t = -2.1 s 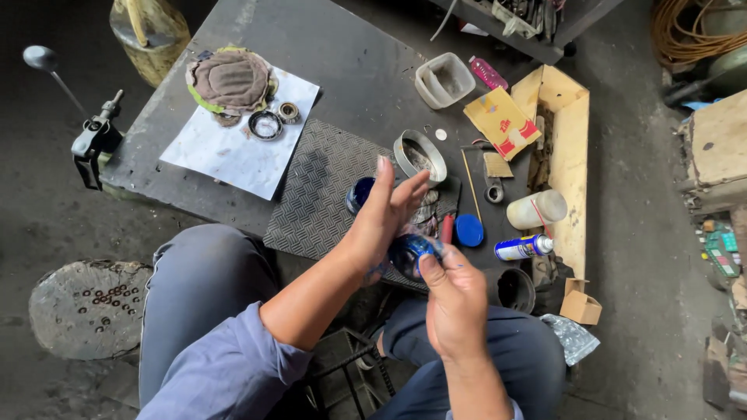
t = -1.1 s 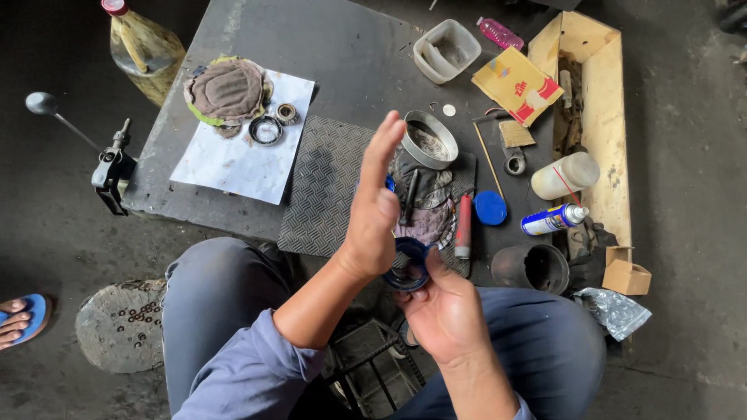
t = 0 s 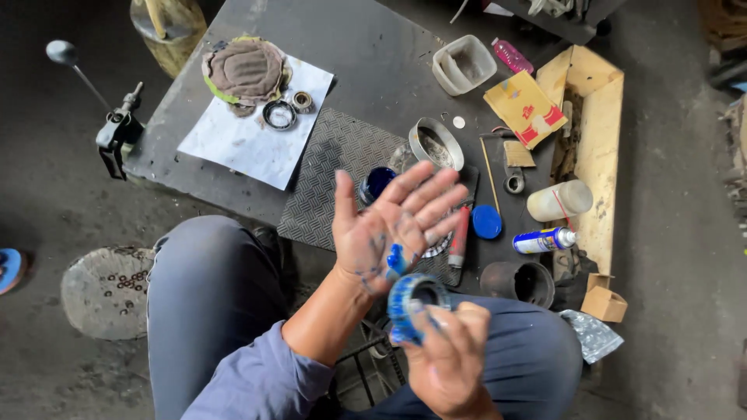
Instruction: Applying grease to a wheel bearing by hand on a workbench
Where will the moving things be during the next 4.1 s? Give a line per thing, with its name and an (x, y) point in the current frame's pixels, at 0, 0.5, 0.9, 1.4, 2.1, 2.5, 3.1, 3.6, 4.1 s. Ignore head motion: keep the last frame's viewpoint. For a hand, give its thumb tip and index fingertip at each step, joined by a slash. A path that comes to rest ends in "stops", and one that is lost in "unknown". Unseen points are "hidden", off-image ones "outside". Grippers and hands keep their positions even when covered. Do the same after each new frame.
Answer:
blue-greased tapered roller bearing: (418, 306) (396, 315) (409, 345) (392, 320) (376, 308) (420, 352) (379, 291) stops
left hand: (339, 174)/(431, 165) (352, 188)/(468, 189) (339, 185)/(451, 185) (332, 185)/(447, 188) (330, 185)/(447, 189) (328, 180)/(448, 186) (332, 182)/(437, 188) (320, 186)/(423, 178) (336, 180)/(446, 186)
right hand: (397, 337)/(415, 313) (384, 349)/(394, 311) (399, 395)/(414, 351) (381, 356)/(394, 326) (360, 349)/(371, 313) (383, 368)/(399, 320) (370, 324)/(378, 289) (373, 317)/(383, 286) (368, 324)/(379, 287)

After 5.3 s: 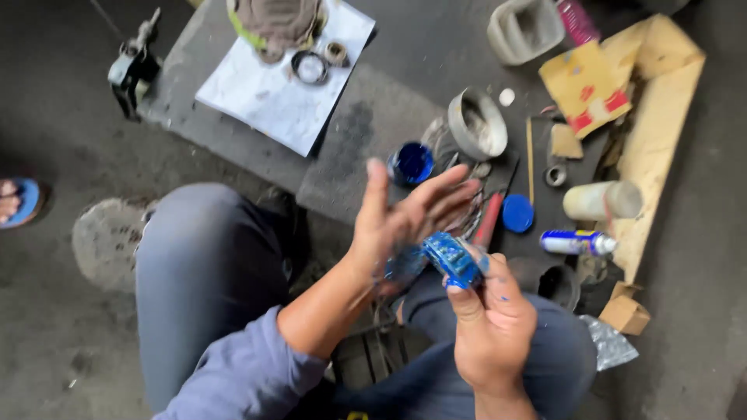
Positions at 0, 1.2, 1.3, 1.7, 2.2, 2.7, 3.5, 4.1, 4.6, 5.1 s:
blue-greased tapered roller bearing: (453, 259) (423, 275) (423, 277) (430, 330) (416, 308) (412, 295) (444, 297) (482, 275) (452, 307) (459, 305)
left hand: (373, 167)/(468, 171) (348, 183)/(413, 165) (344, 180)/(415, 164) (365, 164)/(482, 157) (381, 182)/(514, 200) (384, 173)/(499, 192) (392, 179)/(497, 192) (408, 183)/(489, 201) (465, 232)/(485, 187) (441, 202)/(505, 232)
right hand: (454, 283)/(457, 250) (411, 296)/(430, 268) (410, 301)/(434, 270) (407, 354)/(439, 322) (400, 344)/(418, 300) (393, 329)/(407, 304) (429, 317)/(447, 284) (484, 292)/(489, 260) (481, 297)/(470, 311) (491, 309)/(469, 294)

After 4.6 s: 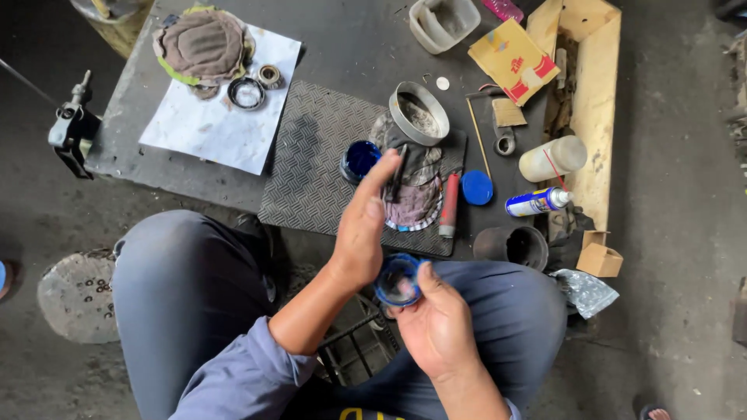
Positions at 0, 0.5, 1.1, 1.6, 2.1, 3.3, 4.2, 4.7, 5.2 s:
blue-greased tapered roller bearing: (400, 280) (403, 276) (400, 282) (455, 269) (448, 249) (456, 247) (394, 175) (356, 166) (310, 160)
left hand: (375, 203)/(396, 161) (359, 184)/(428, 199) (378, 185)/(432, 225) (431, 272)/(434, 265) (444, 268)/(447, 253) (444, 278)/(461, 262) (336, 160)/(396, 181) (329, 149)/(363, 162) (301, 159)/(312, 169)
right hand: (424, 264)/(417, 279) (430, 272)/(411, 264) (444, 266)/(410, 273) (495, 239)/(456, 246) (498, 229)/(444, 233) (483, 238)/(467, 230) (382, 288)/(380, 238) (398, 287)/(401, 254) (354, 181)/(355, 155)

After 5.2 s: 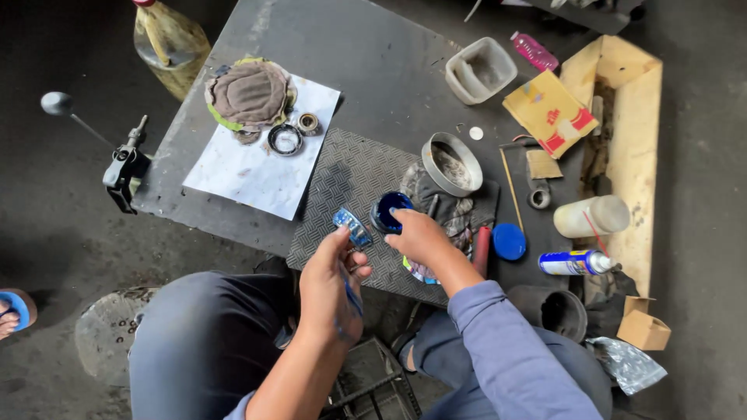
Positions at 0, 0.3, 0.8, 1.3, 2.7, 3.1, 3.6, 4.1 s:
blue-greased tapered roller bearing: (353, 229) (346, 218) (336, 214) (324, 210) (377, 218) (383, 223) (386, 224) (404, 237)
left hand: (344, 229)/(354, 237) (337, 230)/(347, 225) (327, 226)/(339, 221) (304, 214)/(331, 212) (306, 222)/(381, 224) (317, 221)/(389, 226) (319, 222)/(396, 222) (334, 222)/(419, 240)
right hand: (389, 237)/(391, 209) (368, 220)/(386, 206) (373, 229)/(388, 223) (441, 182)/(416, 206) (358, 401)/(361, 321) (392, 398)/(390, 377) (405, 414)/(407, 399) (453, 349)/(452, 325)

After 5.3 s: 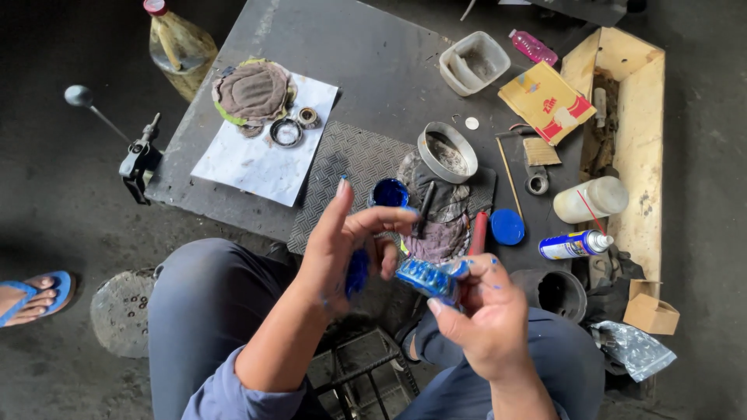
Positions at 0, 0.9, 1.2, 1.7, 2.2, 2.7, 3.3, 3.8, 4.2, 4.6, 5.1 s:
blue-greased tapered roller bearing: (427, 281) (395, 344) (417, 357) (382, 360) (373, 362) (416, 383) (376, 369) (384, 375) (377, 378) (371, 365) (376, 356)
left hand: (345, 184)/(418, 220) (305, 204)/(378, 199) (318, 217)/(391, 215) (313, 228)/(404, 226) (311, 225)/(388, 213) (323, 222)/(400, 210) (322, 226)/(400, 217) (325, 225)/(408, 221) (318, 227)/(403, 220) (318, 227)/(393, 213) (327, 220)/(396, 207)
right hand: (433, 304)/(451, 273) (388, 375)/(420, 349) (415, 381)/(440, 349) (379, 381)/(388, 364) (379, 376)/(372, 374) (424, 410)/(433, 388) (372, 388)/(376, 393) (388, 394)/(388, 389) (377, 402)/(380, 383) (367, 380)/(368, 385) (373, 375)/(373, 366)

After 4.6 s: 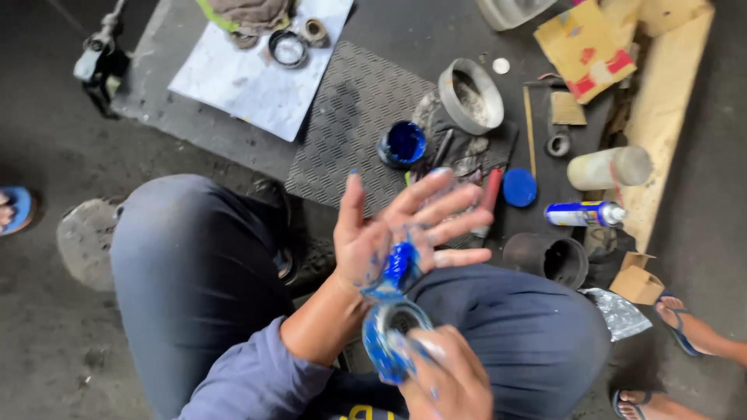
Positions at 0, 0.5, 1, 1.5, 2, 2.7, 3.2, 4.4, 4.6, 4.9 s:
blue-greased tapered roller bearing: (398, 338) (404, 329) (385, 317) (387, 329) (409, 323) (427, 330) (408, 326) (405, 325) (400, 324) (397, 314)
left hand: (351, 179)/(446, 174) (356, 171)/(443, 164) (348, 179)/(446, 175) (354, 185)/(451, 178) (319, 171)/(426, 151) (342, 171)/(450, 161) (338, 177)/(451, 165) (342, 181)/(439, 163) (341, 180)/(437, 164) (350, 179)/(445, 160)
right hand: (395, 354)/(394, 359) (399, 348)/(403, 341) (393, 343)/(373, 327) (381, 350)/(378, 331) (399, 339)/(394, 328) (424, 353)/(427, 331) (400, 345)/(399, 326) (402, 345)/(405, 319) (391, 342)/(398, 317) (391, 338)/(388, 316)

